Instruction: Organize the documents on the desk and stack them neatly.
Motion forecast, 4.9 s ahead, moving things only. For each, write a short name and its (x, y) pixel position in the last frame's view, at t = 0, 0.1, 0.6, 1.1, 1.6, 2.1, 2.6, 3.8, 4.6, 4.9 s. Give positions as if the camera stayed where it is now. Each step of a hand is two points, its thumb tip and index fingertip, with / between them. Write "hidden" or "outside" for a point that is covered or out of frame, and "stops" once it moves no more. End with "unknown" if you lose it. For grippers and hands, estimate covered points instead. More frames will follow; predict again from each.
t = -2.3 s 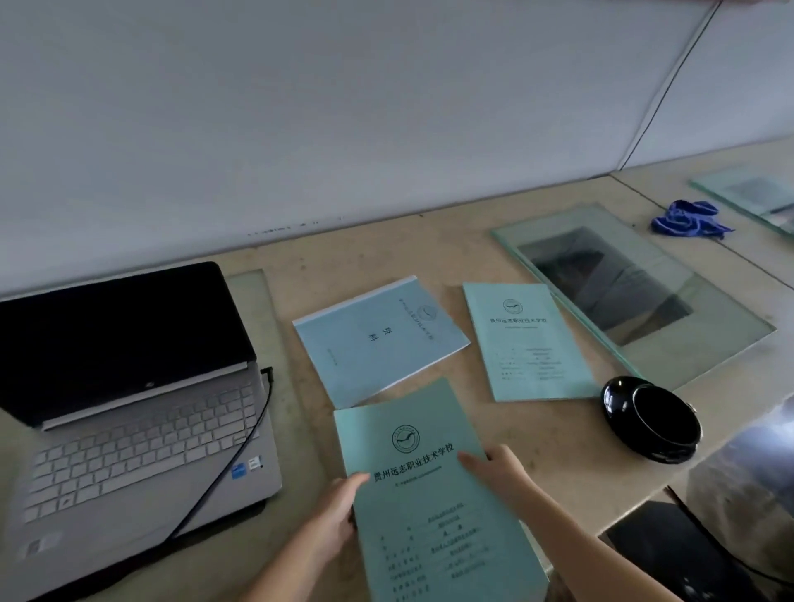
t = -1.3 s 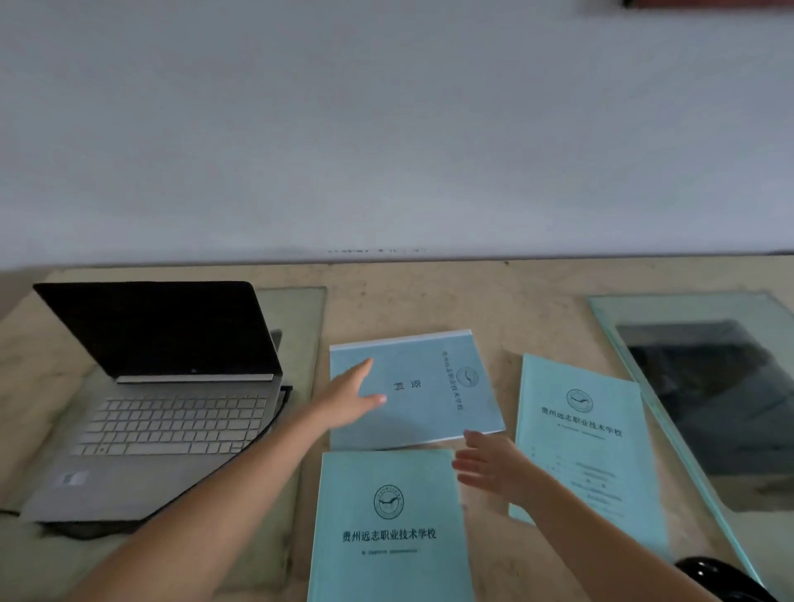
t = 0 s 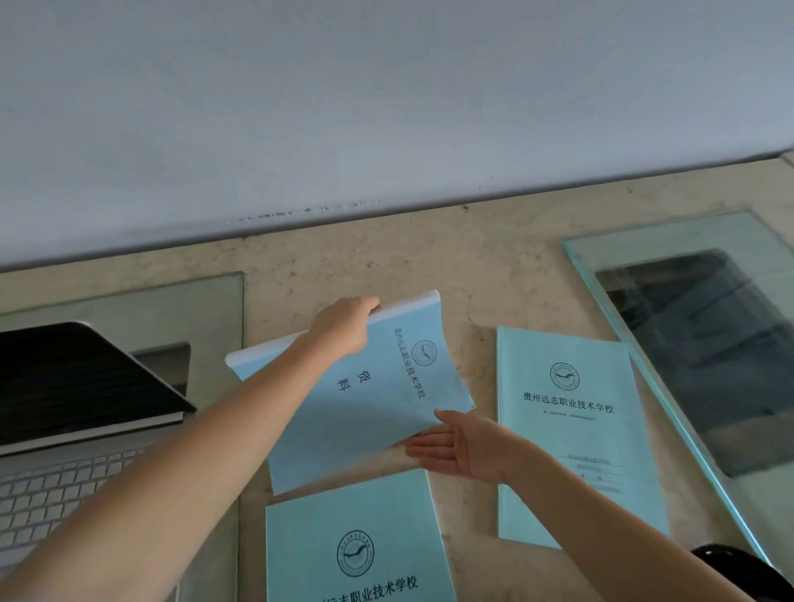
blue booklet with white spine: (354, 391) (350, 386) (369, 390) (349, 526) outside outside outside outside stops
left hand: (350, 324)/(367, 315) (349, 318)/(370, 317) (318, 361)/(333, 321) (253, 515)/(258, 469) outside/(280, 583) outside/(271, 572) outside/(279, 572) (482, 426)/(453, 391) (514, 402)/(514, 402) (566, 432)/(558, 426)
right hand: (429, 415)/(412, 442) (424, 416)/(406, 429) (446, 372)/(429, 362) (443, 456)/(430, 469) (428, 552)/(422, 567) (431, 563)/(445, 564) (425, 566)/(447, 553) (613, 425)/(625, 395) (626, 455)/(632, 411) (612, 452)/(631, 406)

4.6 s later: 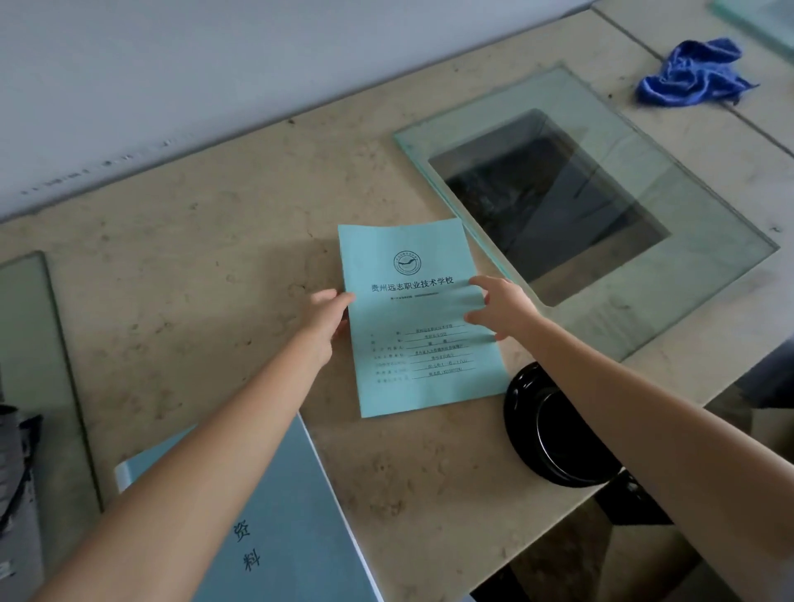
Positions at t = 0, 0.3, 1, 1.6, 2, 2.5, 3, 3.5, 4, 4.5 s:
teal booklet: (417, 315) (420, 306) (275, 404) (242, 566) (251, 554) (255, 543) (258, 536) (238, 530) (149, 418) (164, 409)
left hand: (355, 298)/(352, 297) (396, 309)/(388, 306) (191, 428)/(213, 411) outside/(149, 586) (154, 595)/(136, 557) (159, 588)/(160, 573) (168, 549)/(170, 543) (156, 530)/(129, 498) (32, 476)/outside (57, 457)/(44, 411)
right hand: (468, 316)/(472, 277) (452, 316)/(470, 273) (330, 366)/(318, 364) (280, 523)/(272, 512) (300, 506)/(292, 511) (317, 456)/(317, 457) (308, 467)/(317, 461) (273, 497)/(289, 467) (210, 407)/(188, 358) (200, 411)/(184, 354)

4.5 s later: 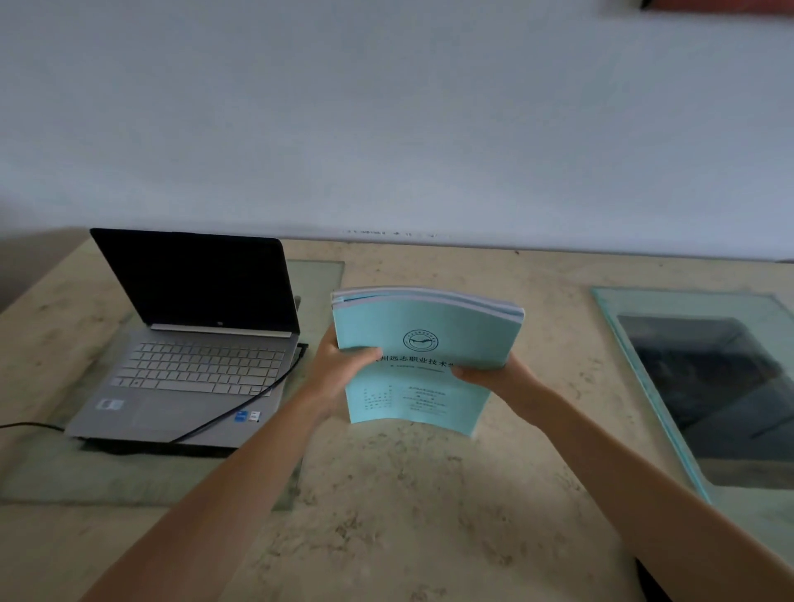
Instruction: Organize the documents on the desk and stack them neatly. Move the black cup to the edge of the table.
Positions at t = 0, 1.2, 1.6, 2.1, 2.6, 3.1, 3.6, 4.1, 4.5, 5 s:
teal booklet: (419, 366) (399, 312) (392, 289) (394, 283) (388, 280) (394, 272) stops
black cup and saucer: (649, 583) (649, 583) (649, 583) (649, 583) (649, 583) (649, 583) (649, 583) (649, 583) outside (732, 598)
left hand: (381, 354)/(377, 331) (359, 276)/(360, 271) (357, 255)/(355, 254) (366, 253)/(363, 255) (368, 247)/(365, 247) (427, 252)/(406, 231) (548, 324)/(520, 286) (726, 512)/(676, 447) (701, 559)/(657, 505) (685, 549)/(655, 521)
right hand: (450, 374)/(448, 342) (421, 280)/(429, 281) (414, 260)/(412, 263) (424, 262)/(415, 256) (444, 250)/(449, 253) (461, 263)/(477, 251) (591, 333)/(617, 312) outside outside outside

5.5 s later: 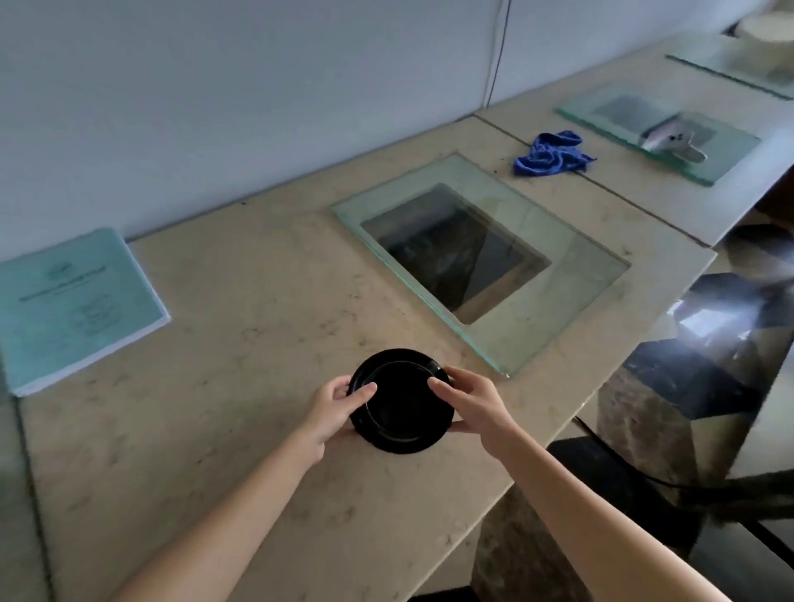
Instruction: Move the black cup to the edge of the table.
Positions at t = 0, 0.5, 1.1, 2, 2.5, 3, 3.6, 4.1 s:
black cup and saucer: (401, 400) (88, 537) outside outside outside outside outside outside
left hand: (373, 382)/(360, 376) outside/(13, 561) outside outside outside outside outside outside
right hand: (430, 379)/(427, 373) (83, 500)/(90, 499) outside outside outside outside outside outside

